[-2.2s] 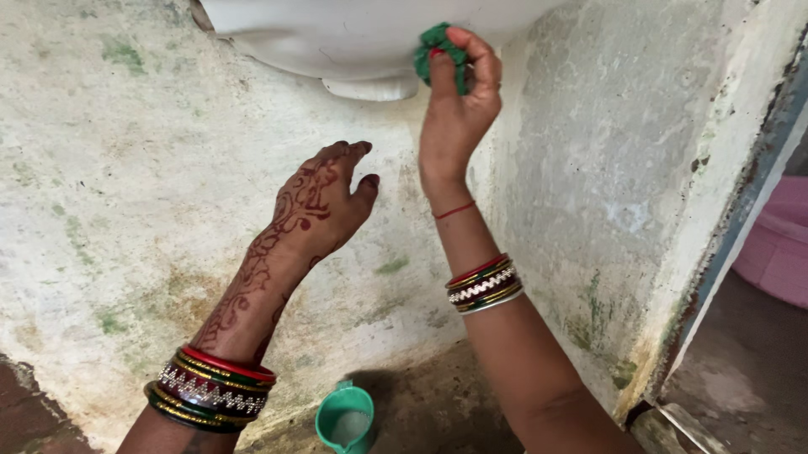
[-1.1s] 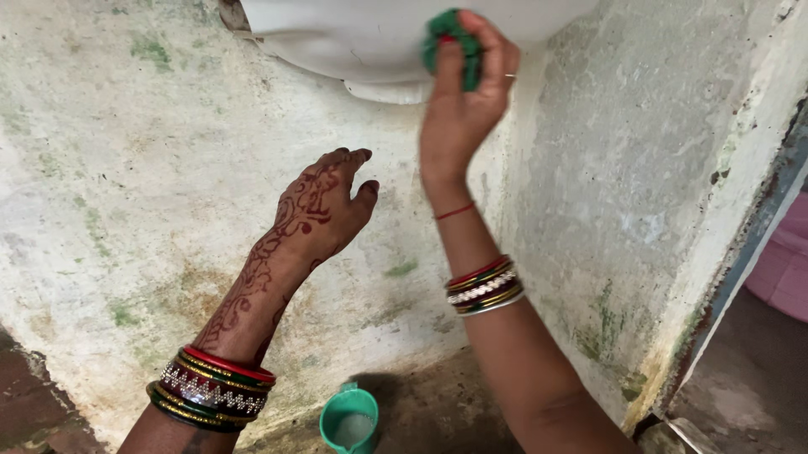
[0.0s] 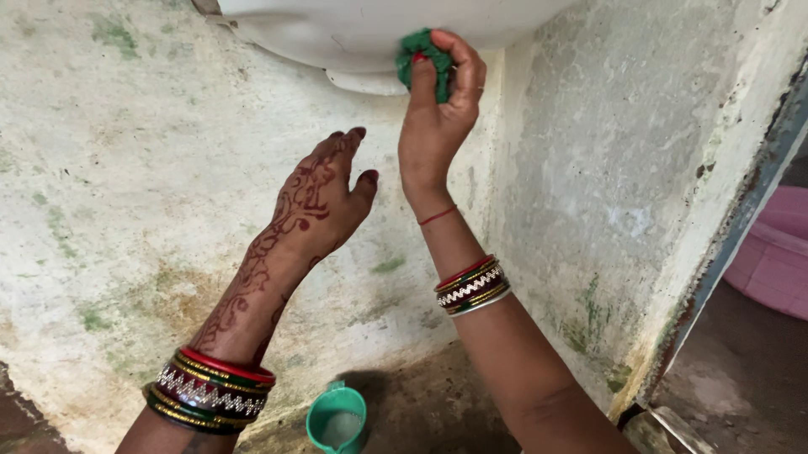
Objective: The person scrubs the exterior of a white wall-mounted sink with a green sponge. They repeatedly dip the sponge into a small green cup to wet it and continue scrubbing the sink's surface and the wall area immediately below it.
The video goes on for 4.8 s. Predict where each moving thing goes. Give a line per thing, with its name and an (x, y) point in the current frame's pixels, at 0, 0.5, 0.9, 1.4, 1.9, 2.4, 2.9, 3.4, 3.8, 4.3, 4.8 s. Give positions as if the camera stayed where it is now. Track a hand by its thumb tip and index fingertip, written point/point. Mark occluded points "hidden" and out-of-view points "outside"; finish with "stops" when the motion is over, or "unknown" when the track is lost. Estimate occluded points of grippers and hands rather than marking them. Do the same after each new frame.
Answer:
green sponge: (424, 63) (381, 151) (365, 218) (356, 285) (356, 328) (353, 358) (355, 363) hidden hidden hidden (367, 367)
left hand: (370, 173)/(354, 129) (374, 170)/(356, 133) (364, 231)/(353, 210) (348, 296)/(343, 274) (335, 343)/(325, 322) (338, 370)/(334, 346) (339, 374)/(338, 350) (339, 375)/(339, 352) (343, 383)/(338, 358) (346, 388)/(337, 362) (345, 377)/(332, 355)
right hand: (423, 61)/(432, 37) (382, 151)/(383, 134) (372, 218)/(366, 207) (361, 278)/(355, 269) (368, 315)/(361, 306) (362, 348)/(357, 342) (362, 360)/(358, 353) (351, 389)/(351, 387) (350, 381)/(356, 381) (357, 396)/(357, 396) (355, 357)/(355, 359)

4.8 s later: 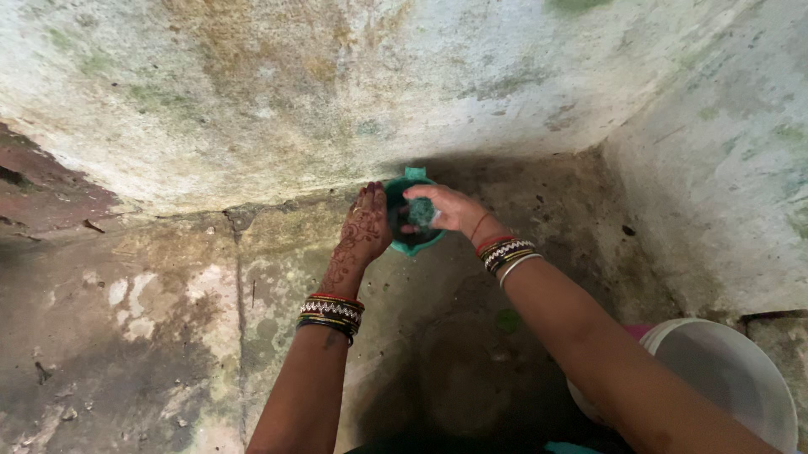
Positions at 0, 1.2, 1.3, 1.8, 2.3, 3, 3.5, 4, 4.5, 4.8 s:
green sponge: (420, 212) (431, 198) (430, 195) (404, 191) (414, 205) hidden hidden hidden hidden hidden
small green plastic cup: (412, 214) (412, 214) (412, 214) (412, 214) (412, 214) (412, 214) (412, 214) (408, 221) (398, 213) (387, 216)
left hand: (390, 218)/(376, 183) (381, 217)/(377, 186) (382, 219)/(378, 189) (382, 224)/(380, 194) (381, 226)/(379, 197) (377, 220)/(373, 194) (381, 228)/(377, 192) (377, 235)/(375, 202) (383, 212)/(362, 182) (371, 226)/(347, 194)
right hand: (408, 195)/(404, 195) (434, 165)/(415, 185) (423, 172)/(413, 184) (395, 190)/(400, 192) (399, 191)/(403, 199) (400, 198)/(400, 200) (392, 200)/(402, 209) (419, 261)/(407, 244) (410, 256)/(403, 254) (415, 272)/(401, 265)

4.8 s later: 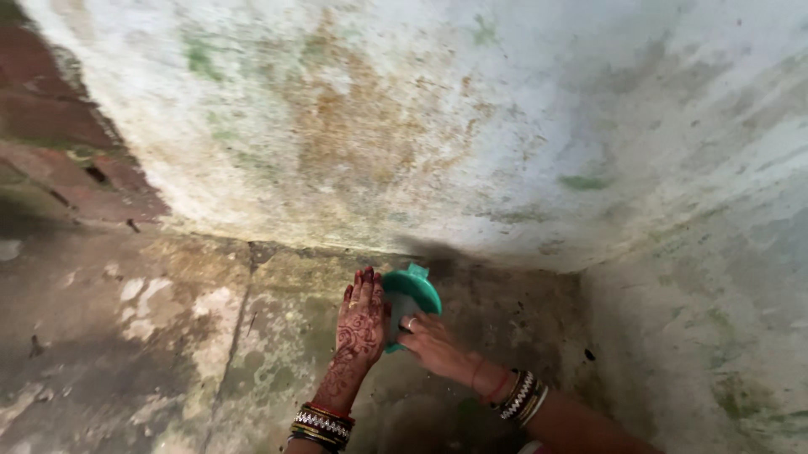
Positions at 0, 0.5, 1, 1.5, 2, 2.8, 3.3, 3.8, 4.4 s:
small green plastic cup: (407, 306) (350, 394) hidden hidden hidden hidden hidden hidden hidden
left hand: (387, 304)/(375, 272) (311, 385)/(281, 323) unknown
right hand: (412, 352)/(402, 343) outside unknown

